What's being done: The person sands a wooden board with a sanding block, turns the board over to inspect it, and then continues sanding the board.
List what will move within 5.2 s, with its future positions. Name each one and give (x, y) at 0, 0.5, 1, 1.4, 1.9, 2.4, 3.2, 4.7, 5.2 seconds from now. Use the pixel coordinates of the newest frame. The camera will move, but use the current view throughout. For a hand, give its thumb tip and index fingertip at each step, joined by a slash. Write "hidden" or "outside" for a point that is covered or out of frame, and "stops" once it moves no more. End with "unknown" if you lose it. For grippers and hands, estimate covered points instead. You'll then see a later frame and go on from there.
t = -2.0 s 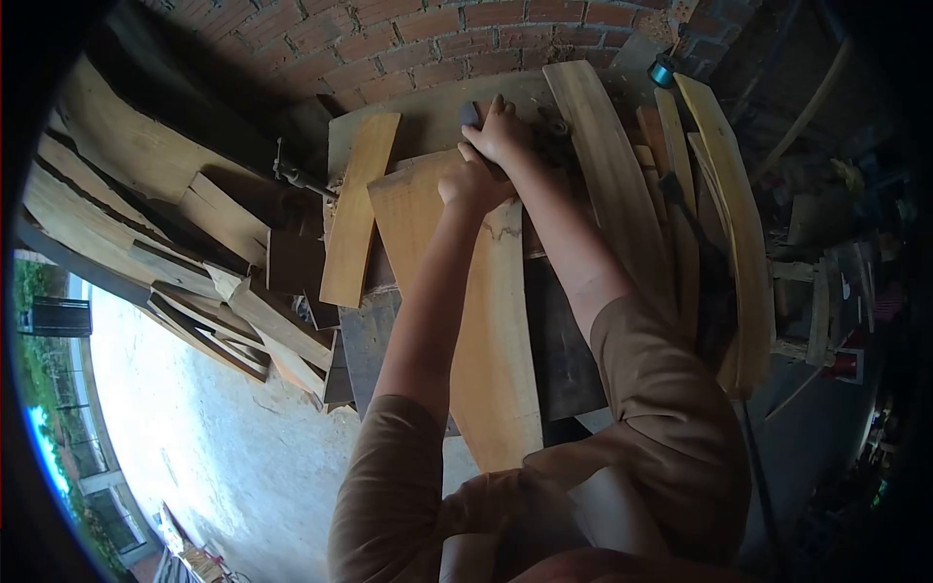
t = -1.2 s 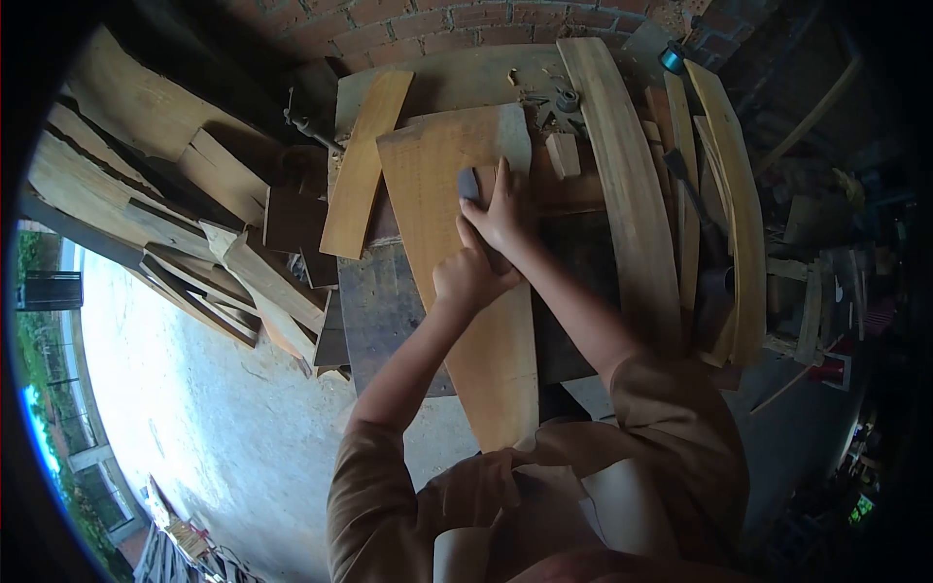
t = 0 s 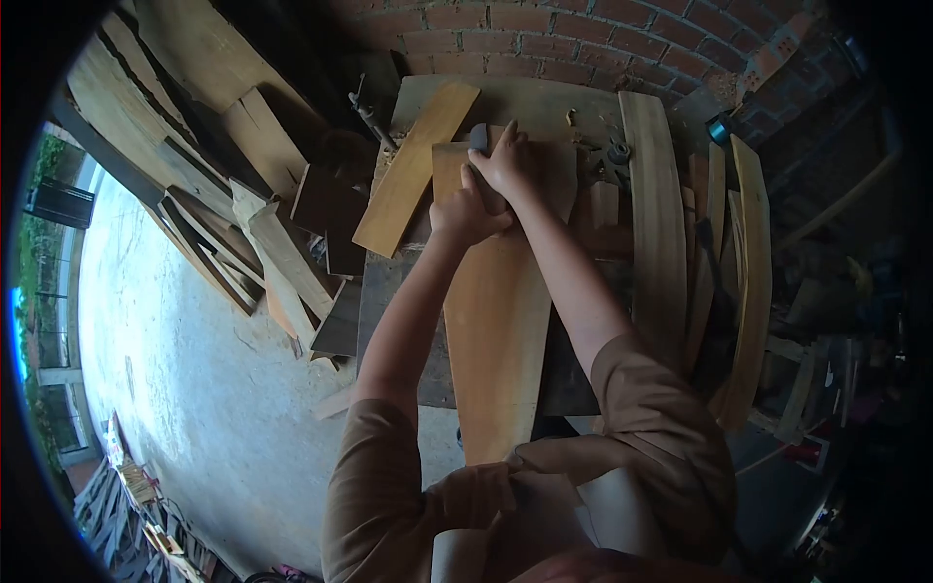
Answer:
wooden sanding block with gray sandpaper: (485, 150) (491, 408) (434, 163) (459, 275) (490, 358) (477, 155) (497, 386) (512, 242) (518, 183)
left hand: (513, 220)/(458, 167) (517, 471)/(463, 425) (472, 225)/(412, 190) (508, 346)/(435, 301) (520, 429)/(465, 375) (527, 214)/(458, 179) (534, 447)/(475, 402) (547, 314)/(486, 260) (559, 249)/(495, 207)
right hand: (473, 153)/(519, 120) (478, 419)/(521, 378) (422, 166)/(460, 123) (448, 279)/(483, 229) (479, 365)/(529, 324) (467, 157)/(508, 121) (487, 398)/(532, 354) (500, 247)/(544, 204) (508, 182)/(551, 149)

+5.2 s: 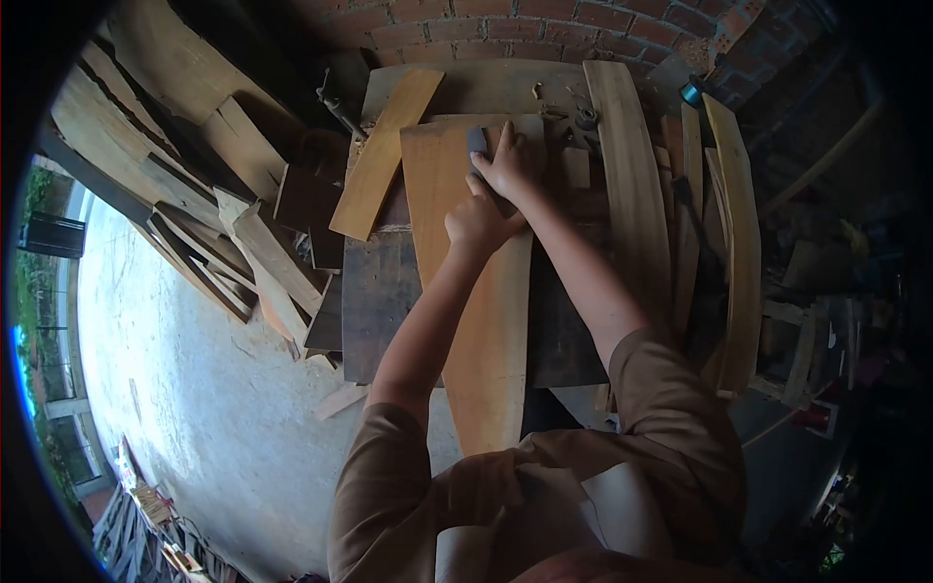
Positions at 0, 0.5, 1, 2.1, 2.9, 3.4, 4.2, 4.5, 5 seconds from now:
wooden sanding block with gray sandpaper: (484, 154) (494, 409) (496, 131) (507, 254) (513, 376) (518, 270) (501, 301) (496, 409) (487, 143)
left hand: (530, 215)/(463, 180) (525, 470)/(471, 422) (537, 189)/(475, 151) (539, 339)/(483, 268) (536, 443)/(485, 390) (541, 352)/(493, 286) (536, 376)/(475, 318) (522, 470)/(472, 422) (527, 208)/(465, 164)
right hand: (475, 156)/(515, 120) (486, 422)/(510, 385) (486, 131)/(496, 103) (494, 267)/(516, 226) (499, 388)/(524, 353) (505, 281)/(528, 241) (488, 315)/(508, 272) (483, 425)/(505, 392) (477, 155)/(491, 118)

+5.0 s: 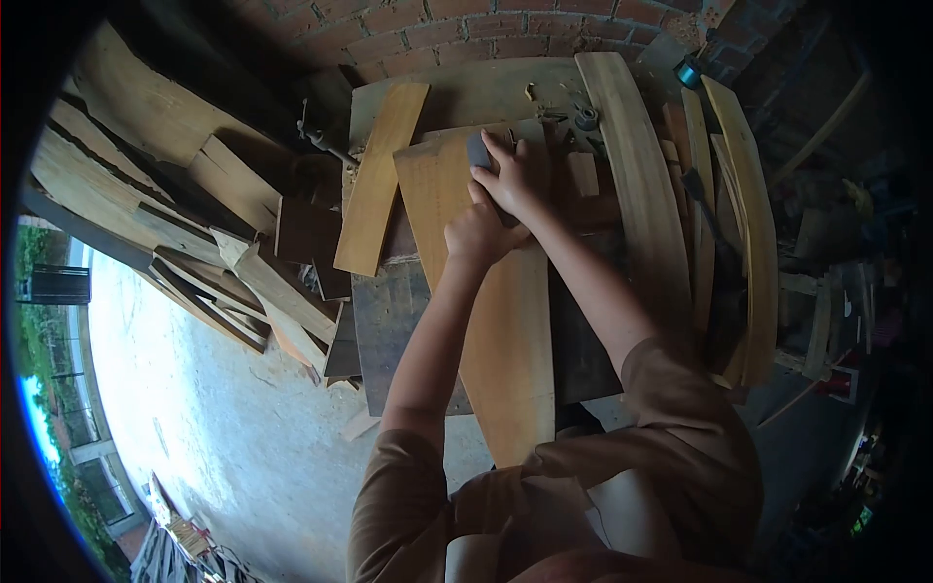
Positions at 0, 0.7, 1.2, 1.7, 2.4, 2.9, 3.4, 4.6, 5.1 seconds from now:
wooden sanding block with gray sandpaper: (485, 160) (516, 428) (478, 298) (443, 176) (477, 397) (384, 153) (508, 436) (486, 387) (487, 320)
left hand: (536, 227)/(465, 185) (554, 475)/(495, 441) (535, 368)/(459, 321) (500, 237)/(424, 202) (531, 449)/(462, 411) (437, 203)/(374, 184) (544, 485)/(488, 446) (537, 442)/(468, 406) (532, 391)/(465, 339)
right hand: (477, 174)/(487, 132) (508, 444)/(517, 412) (469, 312)/(471, 267) (436, 190)/(441, 147) (472, 408)/(470, 374) (376, 167)/(380, 130) (500, 454)/(510, 424) (481, 402)/(485, 365) (480, 335)/(487, 293)

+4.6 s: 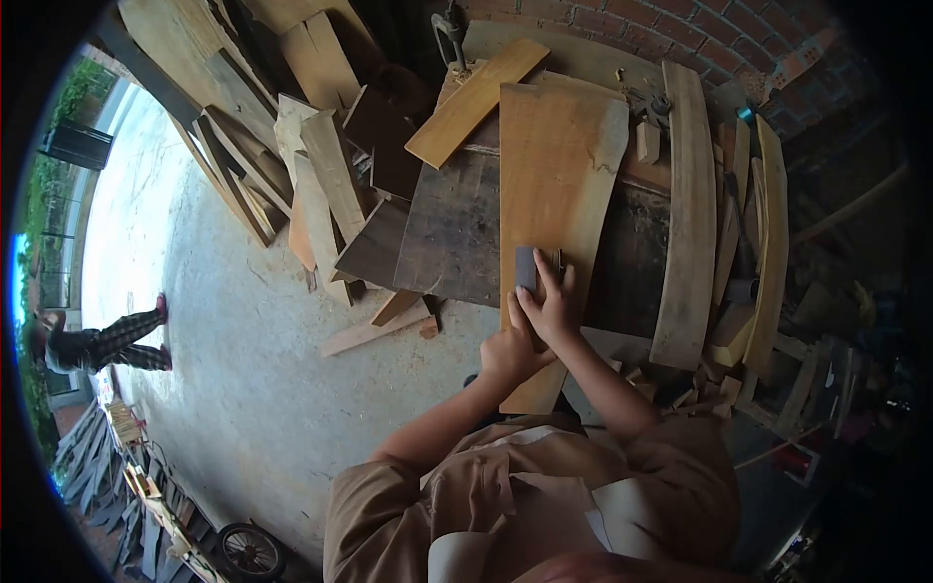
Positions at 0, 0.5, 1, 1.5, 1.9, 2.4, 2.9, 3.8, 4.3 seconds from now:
wooden sanding block with gray sandpaper: (531, 277) (551, 213) (563, 89) (555, 339) (587, 150) (581, 163) (575, 284) (576, 273) (585, 230)
left hand: (561, 351)/(504, 295) (571, 293)/(525, 226) (591, 146)/(543, 111) (571, 410)/(529, 351) (609, 221)/(561, 165) (604, 237)/(554, 179) (587, 361)/(549, 295) (591, 351)/(547, 289) (602, 312)/(557, 244)
right hand: (520, 291)/(539, 251) (541, 225)/(561, 188) (554, 94)/(568, 69) (547, 354)/(573, 320) (577, 158)/(594, 128) (569, 170)/(590, 138) (564, 296)/(589, 258) (563, 286)/(589, 250) (576, 242)/(598, 206)

